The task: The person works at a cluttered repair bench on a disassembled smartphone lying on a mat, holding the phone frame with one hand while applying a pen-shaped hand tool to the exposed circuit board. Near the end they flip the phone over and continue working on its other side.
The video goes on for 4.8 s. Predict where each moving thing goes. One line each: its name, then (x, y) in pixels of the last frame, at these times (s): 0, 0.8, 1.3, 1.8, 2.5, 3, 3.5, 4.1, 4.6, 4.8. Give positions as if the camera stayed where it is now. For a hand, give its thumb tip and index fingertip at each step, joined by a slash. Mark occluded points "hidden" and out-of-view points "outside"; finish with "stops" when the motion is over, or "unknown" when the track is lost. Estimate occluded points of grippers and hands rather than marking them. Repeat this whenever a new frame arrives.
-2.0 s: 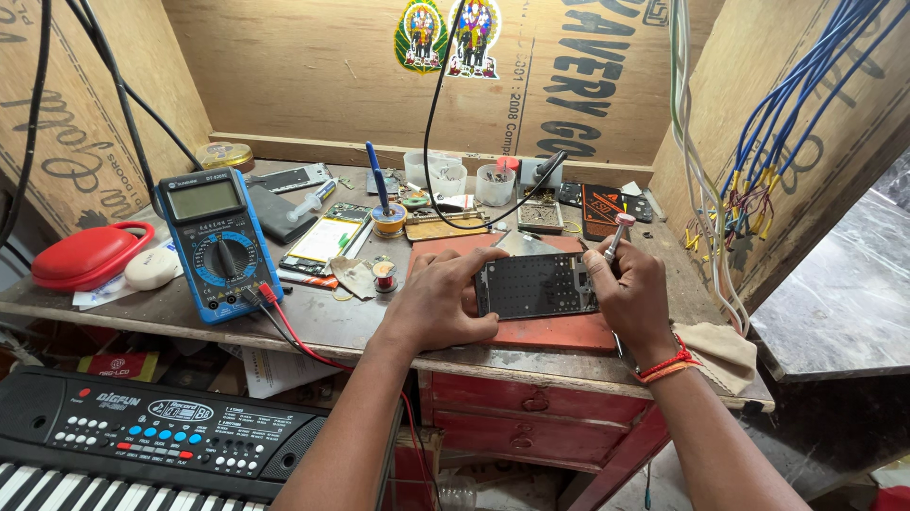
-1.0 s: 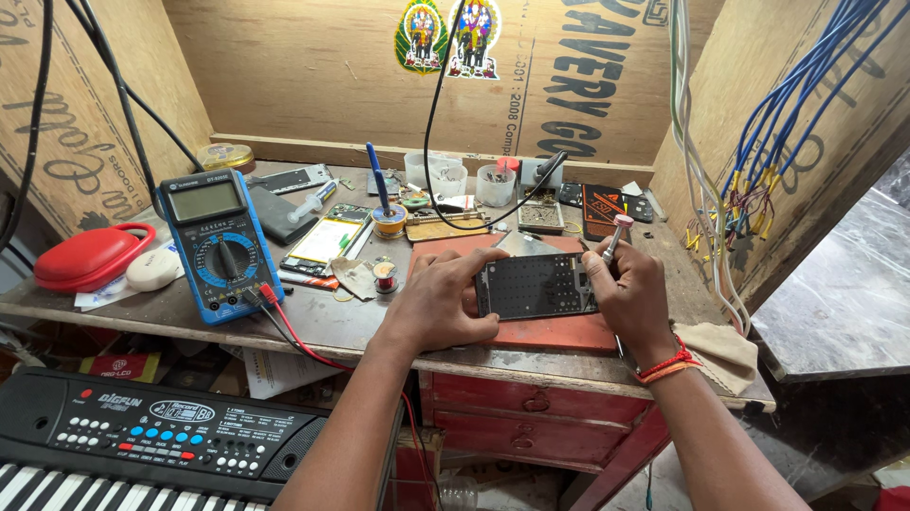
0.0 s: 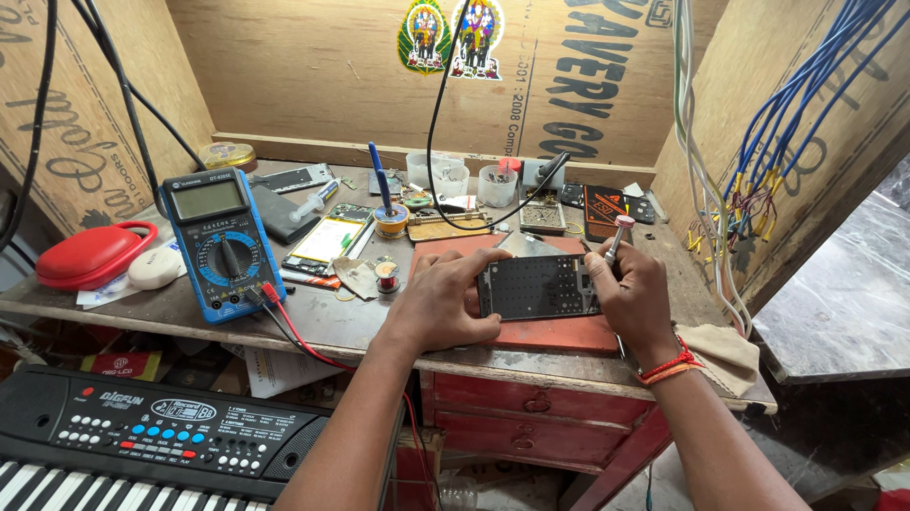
right hand: (592, 254)/(593, 266) (594, 254)/(595, 266) (599, 251)/(599, 267) (594, 253)/(594, 267) (592, 253)/(593, 265) (601, 248)/(603, 268) (595, 252)/(598, 266) (600, 251)/(601, 266) (609, 247)/(612, 261) (610, 246)/(612, 260)

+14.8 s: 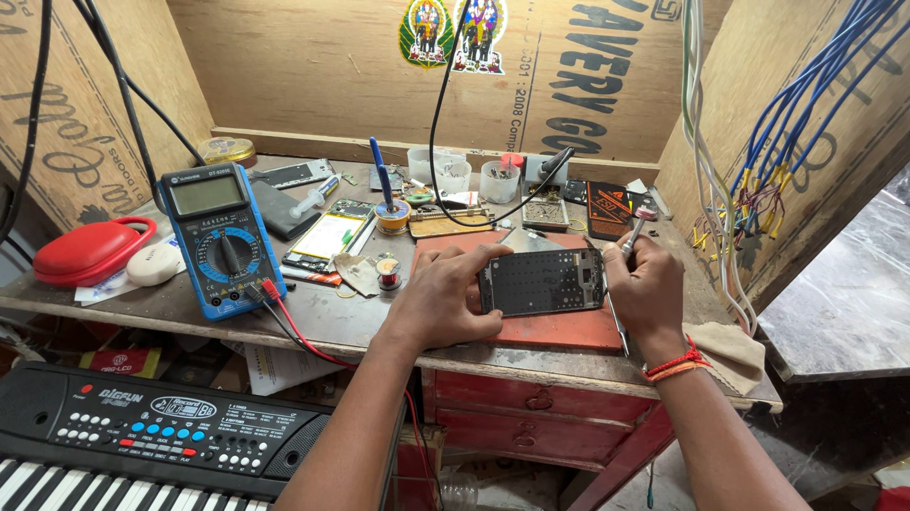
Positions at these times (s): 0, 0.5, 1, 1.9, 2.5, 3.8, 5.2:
left hand: (495, 319)/(506, 255) (495, 320)/(506, 254) (495, 320)/(506, 254) (496, 320)/(507, 254) (495, 320)/(506, 256) (496, 319)/(506, 253) (480, 295)/(488, 244)
right hand: (610, 244)/(615, 261) (610, 243)/(615, 260) (616, 242)/(619, 257) (616, 241)/(618, 256) (616, 243)/(619, 255) (624, 238)/(625, 254) (615, 235)/(625, 228)

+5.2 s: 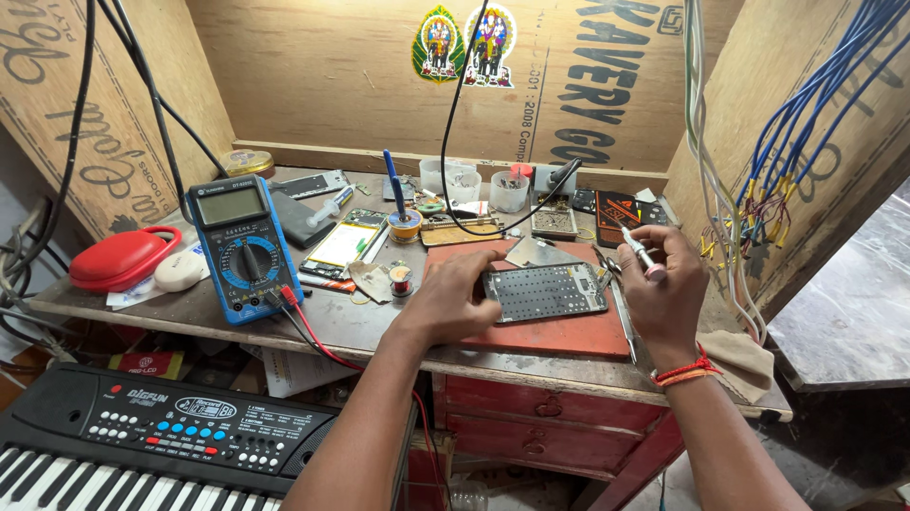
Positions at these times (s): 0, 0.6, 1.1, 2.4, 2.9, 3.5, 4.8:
silver precision screwdriver with pink cap: (638, 251) (572, 234) (537, 262) stops
left hand: (490, 303)/(498, 252) (478, 274)/(490, 257) (485, 279)/(488, 277) stops
right hand: (623, 243)/(634, 236) (569, 221)/(563, 244) (532, 248)/(528, 267) (511, 263)/(507, 272) stops

